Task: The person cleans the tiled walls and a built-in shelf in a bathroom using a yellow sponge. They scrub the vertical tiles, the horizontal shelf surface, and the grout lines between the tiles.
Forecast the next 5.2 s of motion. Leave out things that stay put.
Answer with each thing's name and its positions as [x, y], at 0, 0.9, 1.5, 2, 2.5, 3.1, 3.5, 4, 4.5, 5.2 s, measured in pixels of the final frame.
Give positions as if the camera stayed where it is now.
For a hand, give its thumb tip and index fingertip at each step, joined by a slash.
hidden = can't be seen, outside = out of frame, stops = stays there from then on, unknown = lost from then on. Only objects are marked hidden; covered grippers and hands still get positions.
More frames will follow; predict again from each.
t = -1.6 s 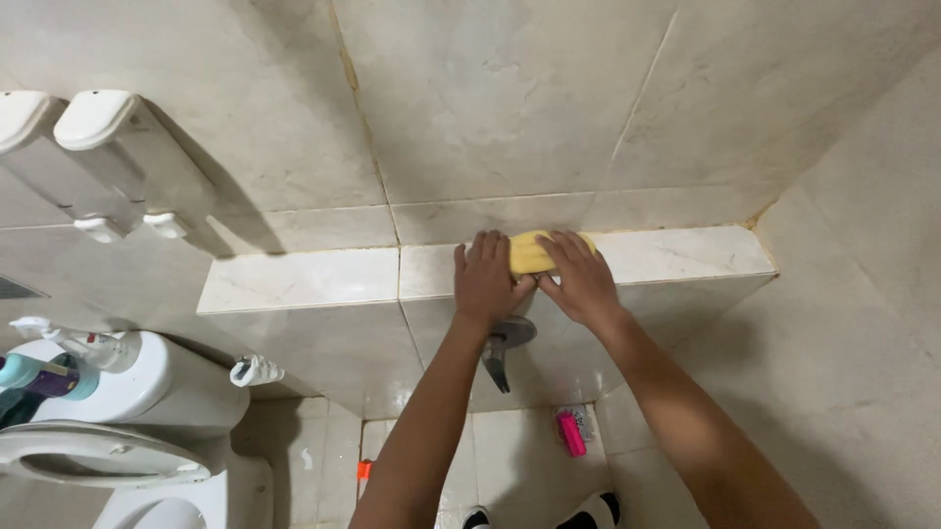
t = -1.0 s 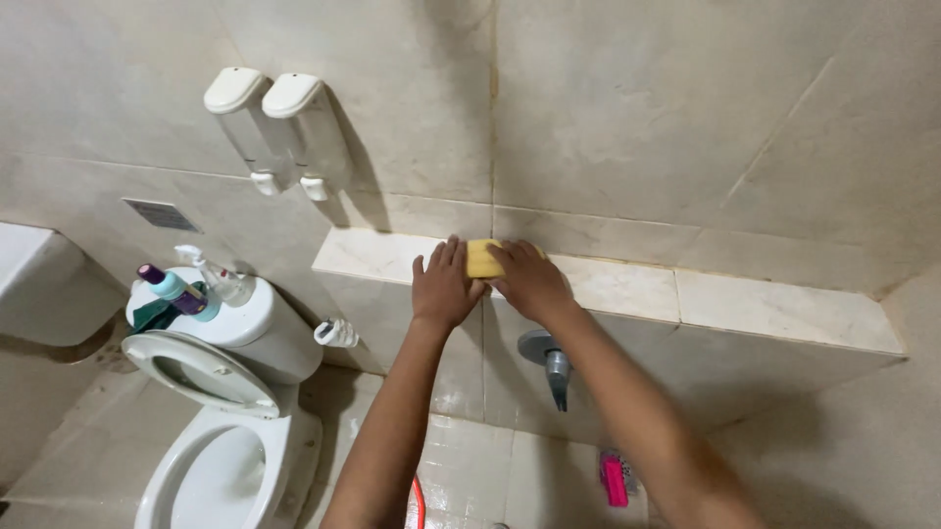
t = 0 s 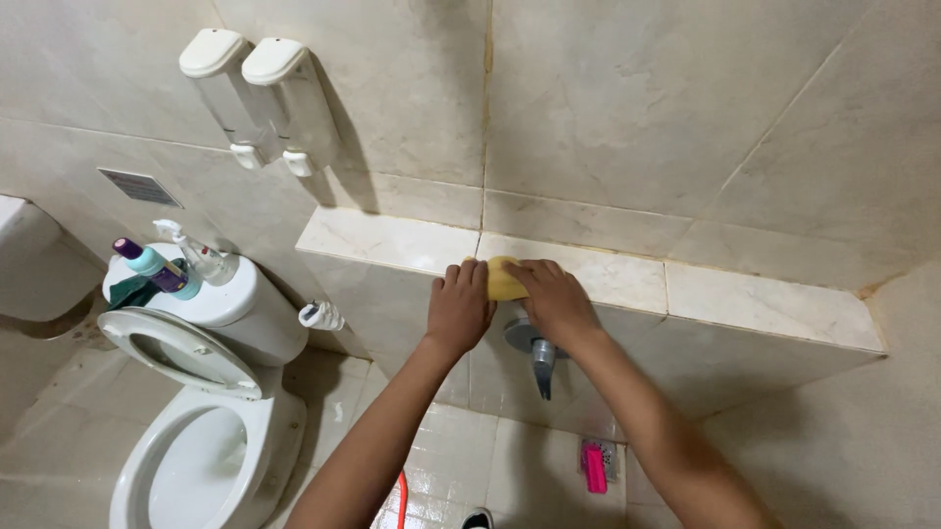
yellow sponge: [509, 278] [537, 267] [538, 269] [540, 267] [533, 287] [370, 251] [315, 227] [349, 238] [509, 277] [576, 268]
left hand: [492, 302]/[483, 265] [523, 283]/[521, 258] [522, 282]/[521, 263] [521, 278]/[522, 255] [507, 300]/[521, 274] [350, 266]/[359, 238] [298, 238]/[302, 210] [330, 248]/[337, 224] [485, 283]/[499, 261] [557, 285]/[568, 247]
right hand: [529, 301]/[509, 264] [550, 287]/[538, 251] [556, 288]/[539, 256] [558, 285]/[542, 257] [557, 304]/[536, 278] [395, 265]/[377, 249] [341, 241]/[326, 227] [372, 253]/[352, 233] [529, 299]/[515, 270] [598, 286]/[586, 259]

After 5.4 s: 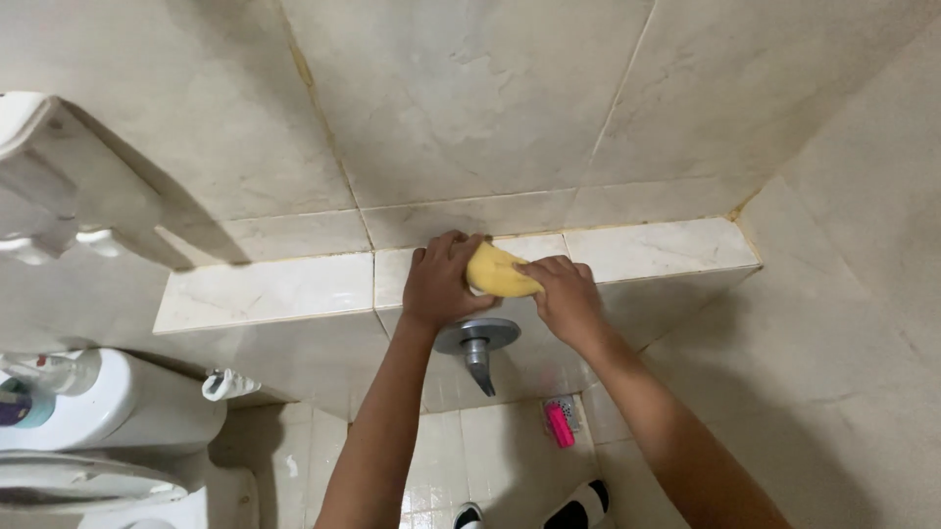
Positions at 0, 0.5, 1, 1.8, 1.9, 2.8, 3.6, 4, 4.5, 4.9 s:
yellow sponge: [506, 272] [506, 262] [503, 264] [544, 267] [556, 259] [577, 236] [564, 245] [568, 275] [597, 246] [572, 272]
left hand: [496, 300]/[479, 236] [503, 298]/[472, 233] [499, 292]/[468, 240] [493, 281]/[466, 239] [495, 280]/[466, 241] [497, 281]/[463, 259] [496, 283]/[461, 265] [502, 284]/[470, 267] [502, 286]/[467, 270] [502, 277]/[469, 264]
right hand: [539, 295]/[519, 267] [537, 269]/[517, 252] [500, 296]/[509, 240] [543, 292]/[527, 257] [559, 281]/[541, 247] [566, 246]/[560, 222] [544, 264]/[533, 214] [537, 288]/[527, 264] [563, 253]/[557, 232] [541, 288]/[527, 266]

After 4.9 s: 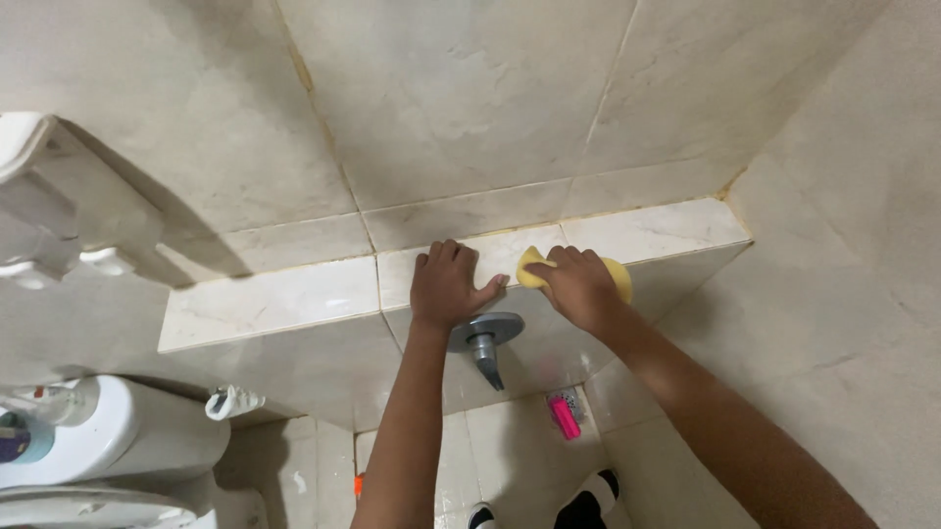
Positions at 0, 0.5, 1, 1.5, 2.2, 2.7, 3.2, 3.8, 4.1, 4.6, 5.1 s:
yellow sponge: [575, 275] [551, 277] [638, 238] [562, 279] [568, 283] [559, 272] [556, 267] [572, 260] [561, 265] [536, 163] [465, 113]
left hand: [504, 279]/[470, 266] [499, 283]/[469, 269] [500, 286]/[465, 264] [500, 284]/[470, 263] [505, 282]/[482, 264] [500, 285]/[479, 266] [499, 283]/[478, 266] [504, 285]/[482, 266] [501, 286]/[477, 266] [517, 206]/[506, 136] [419, 138]/[415, 100]
right hand: [543, 290]/[529, 268] [521, 290]/[505, 270] [609, 244]/[599, 224] [529, 299]/[512, 277] [537, 296]/[519, 278] [531, 284]/[514, 267] [531, 281]/[515, 260] [542, 271]/[527, 250] [539, 285]/[513, 255] [516, 201]/[509, 145] [447, 148]/[430, 108]

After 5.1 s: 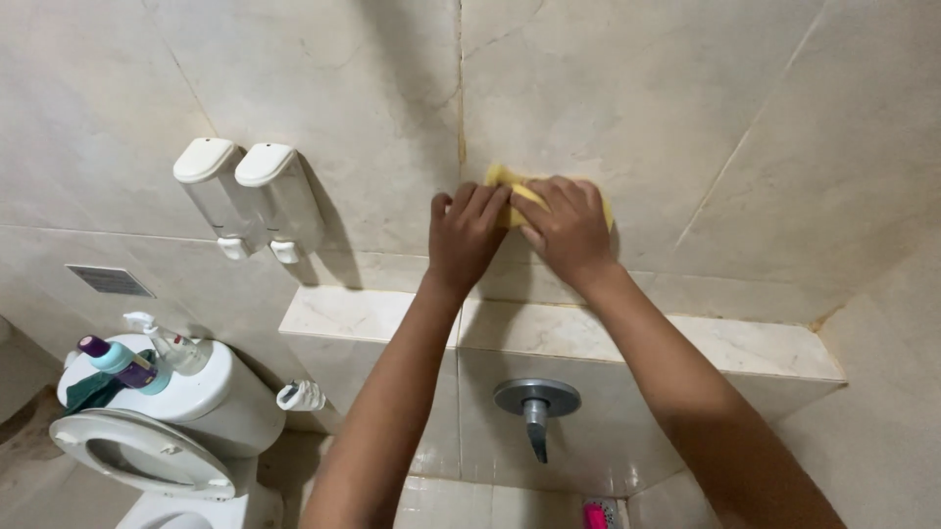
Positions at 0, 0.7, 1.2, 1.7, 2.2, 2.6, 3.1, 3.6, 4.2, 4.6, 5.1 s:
yellow sponge: [544, 201] [519, 274] [629, 201] [743, 219] [767, 262] outside [898, 220] [923, 220] outside [840, 286] [817, 289]
left hand: [503, 216]/[505, 188] [480, 295]/[479, 271] [596, 225]/[605, 189] [689, 251]/[718, 203] [730, 294]/[732, 251] [938, 160]/outside [854, 237]/[876, 217] [866, 240]/[914, 180] [918, 237]/outside [801, 294]/[825, 273] [779, 310]/[788, 274]
right hand: [525, 227]/[516, 195] [501, 292]/[483, 270] [646, 238]/[657, 185] [748, 250]/[752, 207] [773, 291]/[768, 245] outside [892, 246]/[896, 211] [940, 244]/outside outside [847, 309]/[854, 281] [814, 312]/[816, 277]

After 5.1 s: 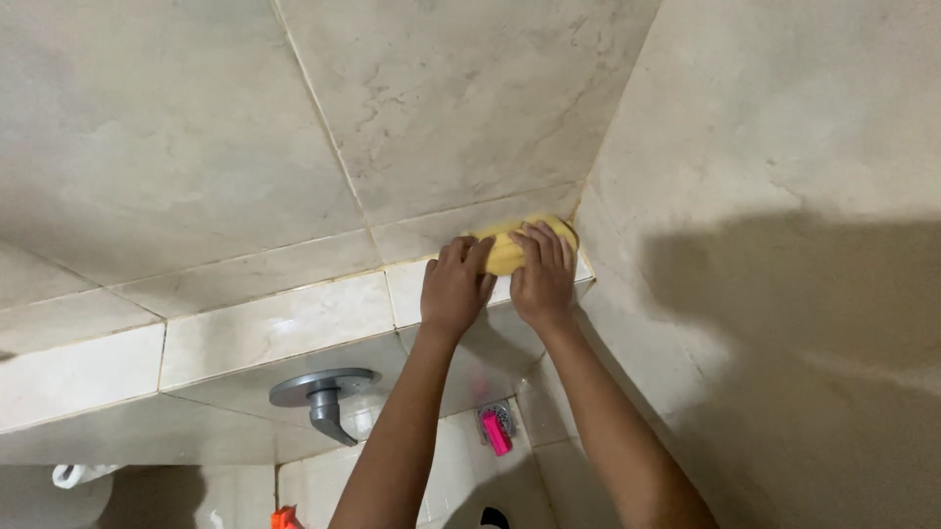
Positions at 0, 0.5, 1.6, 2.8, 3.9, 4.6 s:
yellow sponge: [518, 245] [506, 244] [735, 59] [713, 166] [720, 320] [940, 359]
left hand: [490, 278]/[488, 238] [485, 279]/[478, 239] [667, 78]/[718, 13] [652, 180]/[696, 128] [681, 297]/[721, 283] [840, 342]/[934, 307]
right hand: [524, 268]/[515, 233] [513, 268]/[507, 234] [725, 114]/[736, 55] [727, 225]/[715, 167] [717, 371]/[748, 328] [914, 431]/outside

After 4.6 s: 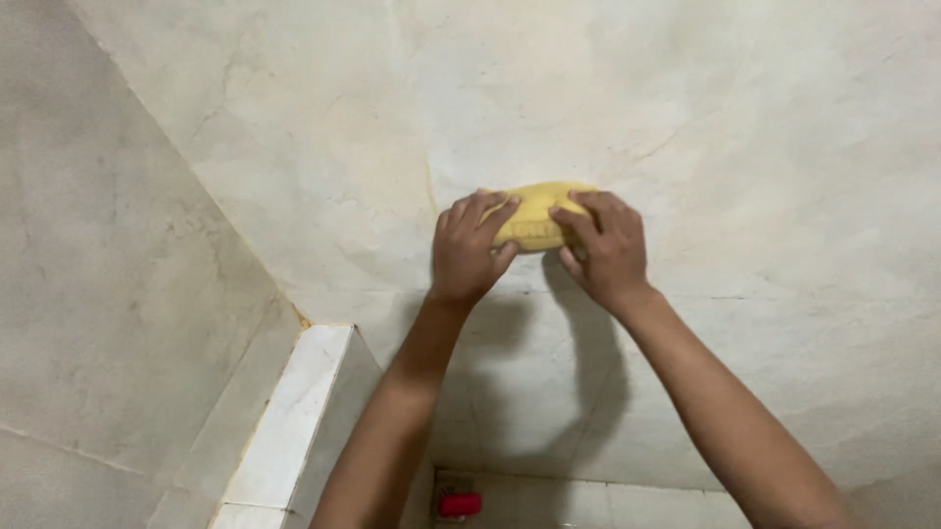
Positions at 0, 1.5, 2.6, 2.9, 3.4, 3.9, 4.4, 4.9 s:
yellow sponge: [537, 216] [627, 261] [723, 271] [731, 273] [850, 147] [825, 225] [804, 269] [780, 273]
left hand: [510, 242]/[513, 200] [597, 291]/[600, 248] [688, 290]/[711, 257] [692, 299]/[705, 263] [779, 172]/[818, 128] [763, 236]/[799, 209] [757, 279]/[787, 252] [743, 282]/[765, 254]
right hand: [564, 250]/[557, 212] [665, 278]/[649, 240] [745, 295]/[750, 258] [759, 300]/[755, 259] [878, 178]/[907, 124] [842, 265]/[875, 217] [817, 295]/[853, 269] [795, 300]/[820, 276]

